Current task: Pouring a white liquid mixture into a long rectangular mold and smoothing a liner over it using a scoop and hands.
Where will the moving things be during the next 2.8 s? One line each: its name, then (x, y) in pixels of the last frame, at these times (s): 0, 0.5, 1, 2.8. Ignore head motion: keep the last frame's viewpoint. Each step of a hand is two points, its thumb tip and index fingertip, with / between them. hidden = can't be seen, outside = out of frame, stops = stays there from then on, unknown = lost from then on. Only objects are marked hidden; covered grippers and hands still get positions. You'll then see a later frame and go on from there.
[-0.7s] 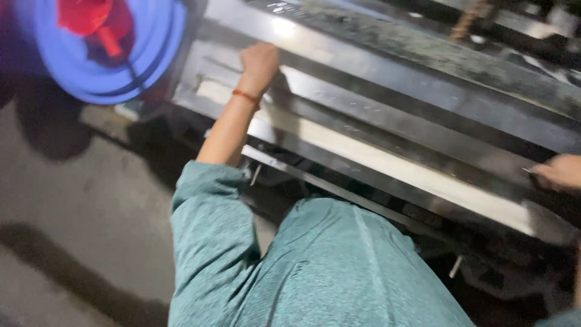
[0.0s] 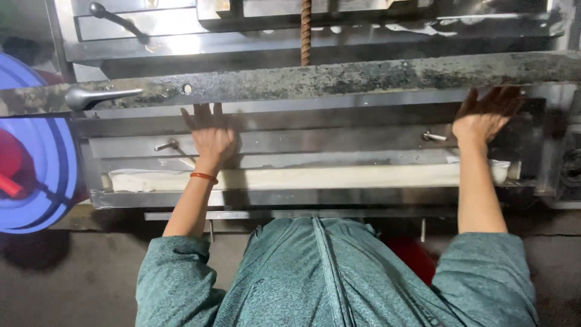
long steel mold lid with two handles: (313, 213) (313, 213) (304, 203) (317, 159)
left hand: (231, 125)/(218, 98) (224, 127)/(218, 122) (201, 215)/(201, 215) (180, 157)/(181, 156)
right hand: (475, 90)/(505, 85) (478, 101)/(501, 104) (418, 216)/(419, 212) unknown

